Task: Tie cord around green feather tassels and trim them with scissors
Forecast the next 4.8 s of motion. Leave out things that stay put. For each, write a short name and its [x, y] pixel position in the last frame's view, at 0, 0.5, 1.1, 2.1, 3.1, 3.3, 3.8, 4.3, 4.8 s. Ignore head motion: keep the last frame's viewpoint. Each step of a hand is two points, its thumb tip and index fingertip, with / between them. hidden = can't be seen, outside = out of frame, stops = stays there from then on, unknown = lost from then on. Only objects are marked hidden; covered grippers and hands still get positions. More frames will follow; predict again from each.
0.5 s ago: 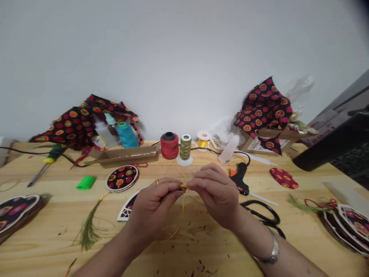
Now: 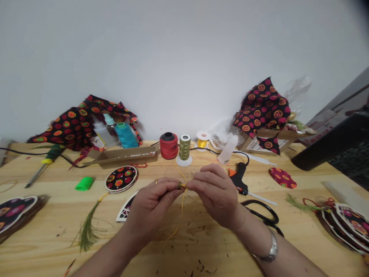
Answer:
green tassel: [182, 186] [181, 186] [181, 185] [172, 177] [184, 190] [183, 189] [179, 184] stops
left hand: [179, 190]/[185, 191] [178, 190]/[186, 190] [179, 191]/[187, 190] [174, 180]/[178, 181] [183, 194]/[192, 192] [184, 194]/[192, 193] [182, 188]/[180, 201] [184, 191]/[184, 200] [183, 192]/[186, 198]
right hand: [195, 184]/[187, 188] [194, 187]/[186, 189] [194, 186]/[185, 190] [191, 179]/[193, 184] [192, 184]/[194, 191] [191, 184]/[194, 192] [185, 184]/[182, 181] [185, 184]/[187, 188] [195, 176]/[198, 178]

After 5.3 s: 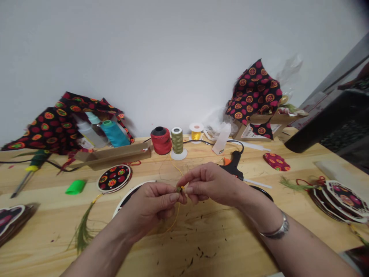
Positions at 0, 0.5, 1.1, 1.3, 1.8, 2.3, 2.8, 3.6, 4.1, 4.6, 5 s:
yellow cord: [182, 195] [182, 194] [181, 192] [182, 191] [181, 189] [179, 188] [176, 188] [177, 195] [177, 190] stops
green tassel: [179, 189] [180, 190] [177, 186] [179, 186] [180, 185] [172, 177] [169, 176] [176, 180] [167, 175] stops
left hand: [180, 196]/[183, 200] [181, 196]/[183, 200] [177, 184]/[182, 194] [179, 186]/[182, 196] [181, 188]/[182, 198] [171, 179]/[174, 189] [172, 178]/[174, 189] [176, 185]/[181, 188] [169, 178]/[172, 184] [167, 180]/[169, 182] [167, 178]/[169, 185]
right hand: [186, 190]/[178, 191] [186, 189]/[184, 192] [190, 184]/[185, 186] [189, 184]/[185, 186] [188, 184]/[185, 186] [186, 176]/[183, 164] [175, 185]/[177, 170] [176, 190]/[175, 179] [180, 173]/[173, 181] [170, 193]/[168, 190] [175, 185]/[175, 188]

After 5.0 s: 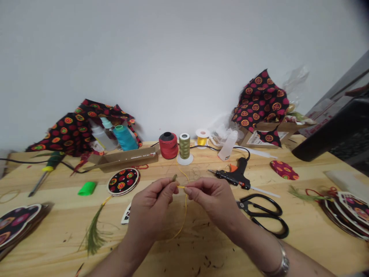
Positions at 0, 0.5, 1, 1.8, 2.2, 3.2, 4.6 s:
yellow cord: [185, 194] [187, 192] [188, 195] [187, 198] [188, 198] [190, 192] [187, 203]
green tassel: [174, 178] [178, 178] [179, 180] [185, 186] [186, 189] [189, 197] [183, 206]
left hand: [176, 183]/[177, 189] [182, 182]/[180, 190] [182, 184]/[182, 192] [187, 190]/[189, 196] [186, 190]/[188, 199] [190, 201]/[194, 210] [180, 186]/[190, 180]
right hand: [184, 190]/[184, 193] [192, 188]/[192, 194] [191, 188]/[190, 195] [191, 188]/[189, 192] [191, 188]/[188, 191] [190, 197]/[188, 188] [189, 196]/[188, 202]

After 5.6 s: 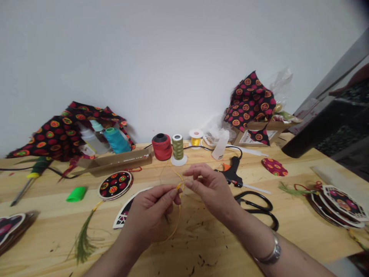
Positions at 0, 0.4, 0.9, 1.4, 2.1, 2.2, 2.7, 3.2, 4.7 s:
left hand: [178, 191]/[182, 198] [178, 190]/[182, 192] [177, 192]/[182, 192] [177, 192]/[182, 190] [177, 194]/[182, 191] [177, 194]/[183, 191] [177, 194]/[183, 193] [176, 193]/[180, 194] [180, 193]/[184, 197]
right hand: [186, 184]/[184, 179] [184, 187]/[183, 189] [184, 187]/[182, 188] [186, 187]/[185, 189] [185, 190]/[184, 191] [185, 189]/[184, 190] [185, 190]/[181, 185] [181, 189]/[178, 186] [185, 189]/[182, 193]

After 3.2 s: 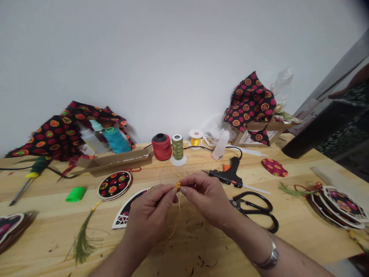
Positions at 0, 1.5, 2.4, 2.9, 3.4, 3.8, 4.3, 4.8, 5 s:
left hand: [176, 193]/[180, 194] [180, 194]/[183, 198] [180, 196]/[183, 198] [180, 196]/[184, 202] [178, 191]/[183, 195] [179, 191]/[183, 192] [178, 191]/[180, 192] stops
right hand: [181, 190]/[178, 186] [184, 189]/[182, 193] [180, 193]/[181, 195] [182, 192]/[179, 195] [182, 193]/[174, 192] [184, 191]/[177, 195] [183, 191]/[177, 194] [183, 189]/[182, 189] [183, 189]/[182, 191]

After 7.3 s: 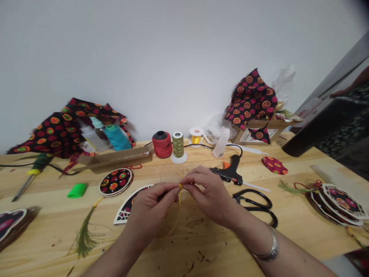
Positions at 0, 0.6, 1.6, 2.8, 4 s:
left hand: [179, 189]/[183, 187] [179, 190]/[183, 187] [178, 192]/[185, 188] [179, 188]/[181, 192] [179, 189]/[182, 195]
right hand: [186, 184]/[180, 187] [187, 184]/[183, 189] [185, 187]/[183, 191] [181, 186]/[185, 187] [188, 175]/[187, 183]

